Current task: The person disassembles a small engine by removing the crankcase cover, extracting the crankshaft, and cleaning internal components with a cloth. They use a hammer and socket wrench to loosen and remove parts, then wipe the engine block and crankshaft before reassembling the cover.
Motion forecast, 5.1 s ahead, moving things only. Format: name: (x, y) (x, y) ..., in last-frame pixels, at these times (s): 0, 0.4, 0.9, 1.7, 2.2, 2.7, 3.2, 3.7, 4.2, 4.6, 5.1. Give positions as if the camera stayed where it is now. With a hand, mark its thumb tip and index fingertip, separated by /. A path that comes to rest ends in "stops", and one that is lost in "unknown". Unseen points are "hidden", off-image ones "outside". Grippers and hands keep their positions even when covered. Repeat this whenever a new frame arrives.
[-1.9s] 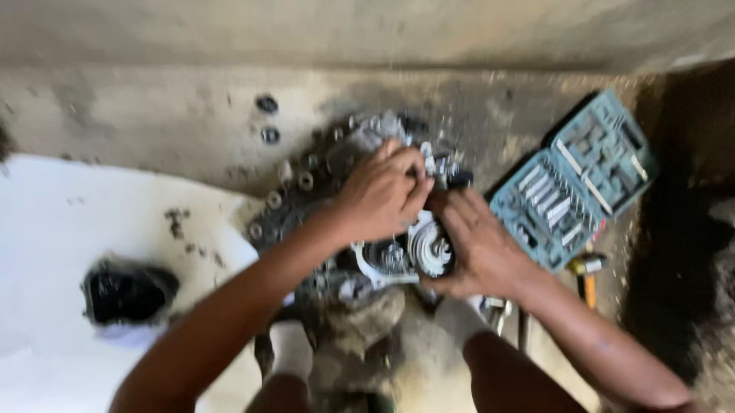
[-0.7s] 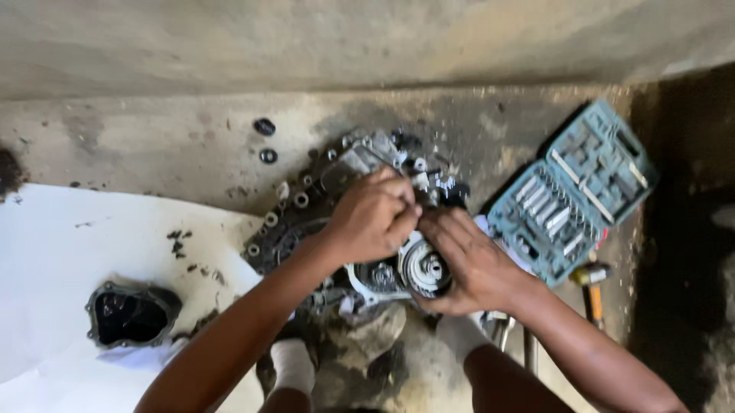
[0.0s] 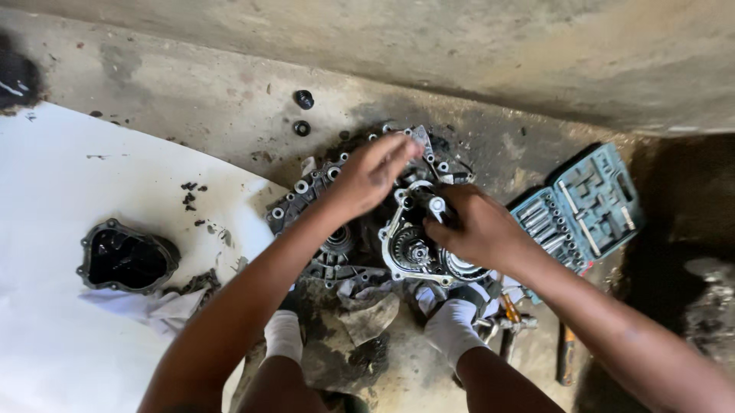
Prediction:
left hand: (413, 150)/(418, 156) (414, 196)/(426, 171) (412, 196)/(421, 171) (407, 195)/(417, 174) (409, 195)/(420, 172) (407, 194)/(418, 172) (373, 200)/(375, 181) (308, 274)/(306, 259) (285, 220)/(307, 216) (292, 208)/(292, 208) (298, 233)/(291, 216)
right hand: (426, 225)/(436, 203) (440, 228)/(443, 216) (429, 219)/(433, 206) (428, 222)/(445, 213) (436, 221)/(446, 206) (427, 217)/(443, 208) (424, 217)/(446, 212) (413, 211)/(437, 205) (411, 212)/(435, 206) (415, 211)/(439, 203) (421, 217)/(441, 201)

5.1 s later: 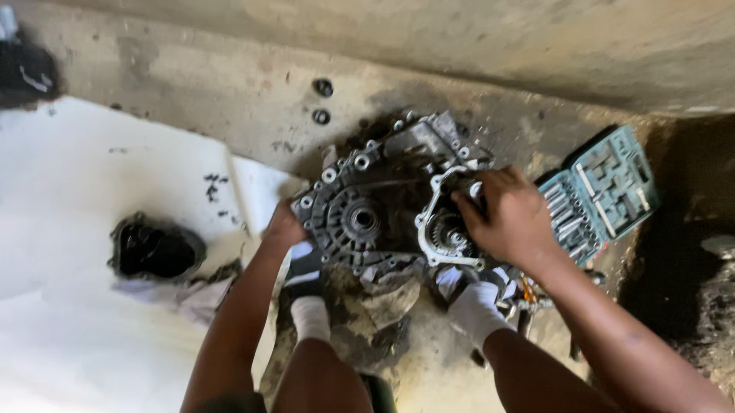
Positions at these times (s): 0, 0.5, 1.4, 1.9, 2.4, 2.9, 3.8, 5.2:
left hand: (318, 216)/(310, 199) (317, 211)/(317, 201) (314, 209)/(309, 184) (308, 200)/(308, 182) (295, 180)/(317, 177) (289, 185)/(317, 184) (293, 182)/(316, 176) (295, 177)/(318, 175)

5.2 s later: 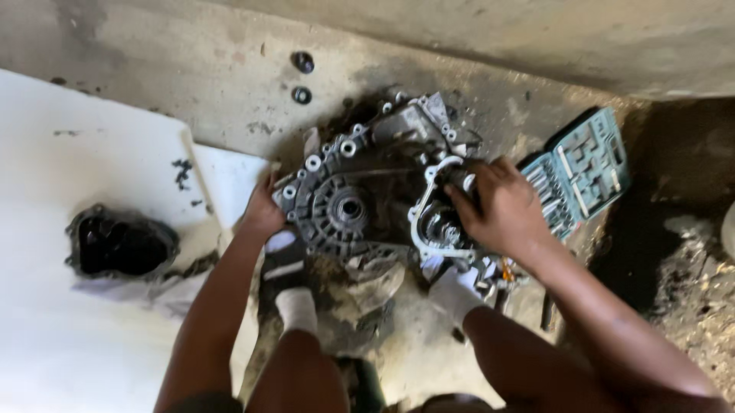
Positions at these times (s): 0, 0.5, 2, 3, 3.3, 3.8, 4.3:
left hand: (271, 162)/(296, 159) (265, 167)/(295, 162) (266, 166)/(297, 166) (292, 177)/(311, 169) (275, 161)/(296, 153) stops
right hand: (452, 191)/(470, 176) (449, 189)/(465, 174) (448, 193)/(461, 173) (475, 250)/(496, 208) (480, 249)/(498, 217) (476, 248)/(500, 213) (506, 255)/(507, 210)

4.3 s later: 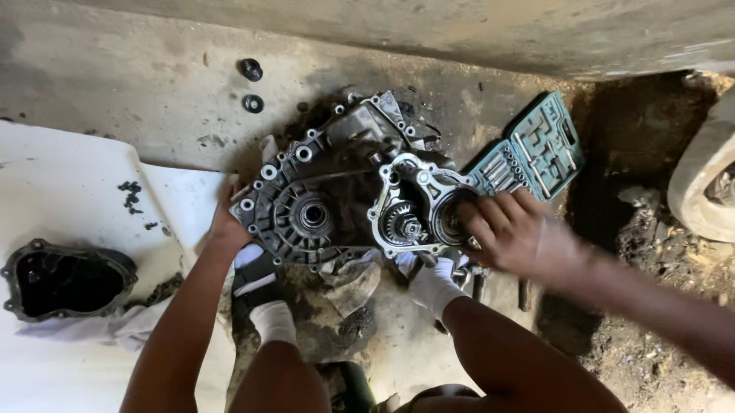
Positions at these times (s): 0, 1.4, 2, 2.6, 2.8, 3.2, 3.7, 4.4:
left hand: (240, 174)/(262, 162) (277, 213)/(275, 180) (265, 210)/(264, 180) (265, 210)/(265, 184) unknown
right hand: (473, 244)/(469, 201) (437, 246)/(477, 212) (460, 245)/(469, 206) (466, 235)/(473, 210) (468, 242)/(472, 225) (468, 236)/(466, 218) (508, 192)/(467, 189) (399, 264)/(415, 213)

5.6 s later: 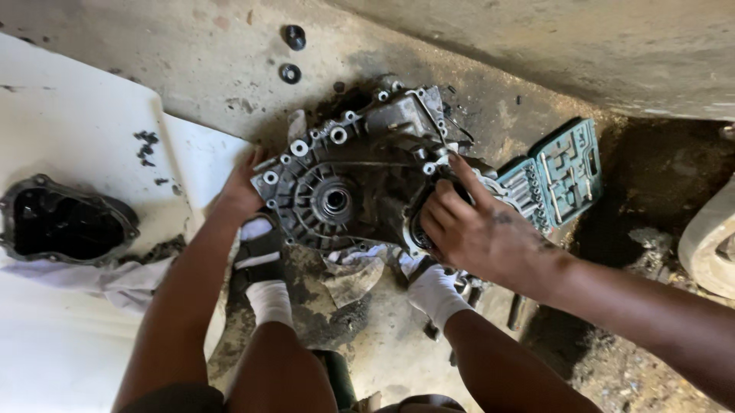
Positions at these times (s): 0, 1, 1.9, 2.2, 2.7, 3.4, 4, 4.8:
left hand: (284, 188)/(268, 145) (288, 180)/(270, 143) (286, 191)/(274, 145) (286, 190)/(284, 152) (280, 191)/(277, 148) (245, 148)/(267, 134) (247, 144)/(270, 132) (252, 153)/(263, 130)
right hand: (468, 217)/(428, 207) (450, 251)/(480, 207) (460, 214)/(464, 206) (461, 210)/(470, 206) (447, 252)/(462, 203) (552, 233)/(559, 217) (419, 254)/(450, 209) (443, 249)/(450, 202)

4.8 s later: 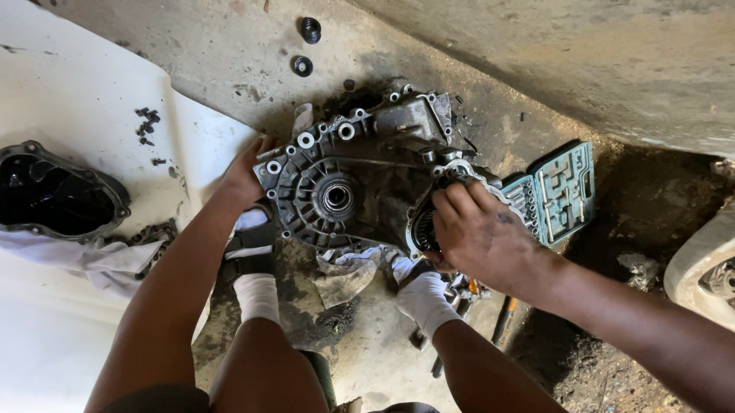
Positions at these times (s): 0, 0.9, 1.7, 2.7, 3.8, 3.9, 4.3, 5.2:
grey metal engine casing: (377, 179) (377, 179) (407, 189) stops
left hand: (258, 143)/(271, 122) (285, 155)/(290, 135) (254, 171)/(244, 131) (345, 280)/(341, 257) (423, 245)/(410, 244) (426, 241)/(410, 249) (418, 276)/(408, 266) (422, 239)/(441, 203)
right hand: (444, 256)/(455, 210) (463, 245)/(464, 217) (411, 375)/(414, 363) (414, 253)/(442, 230) (417, 275)/(420, 268) (420, 276)/(419, 271) (431, 251)/(420, 248) (453, 284)/(456, 281)

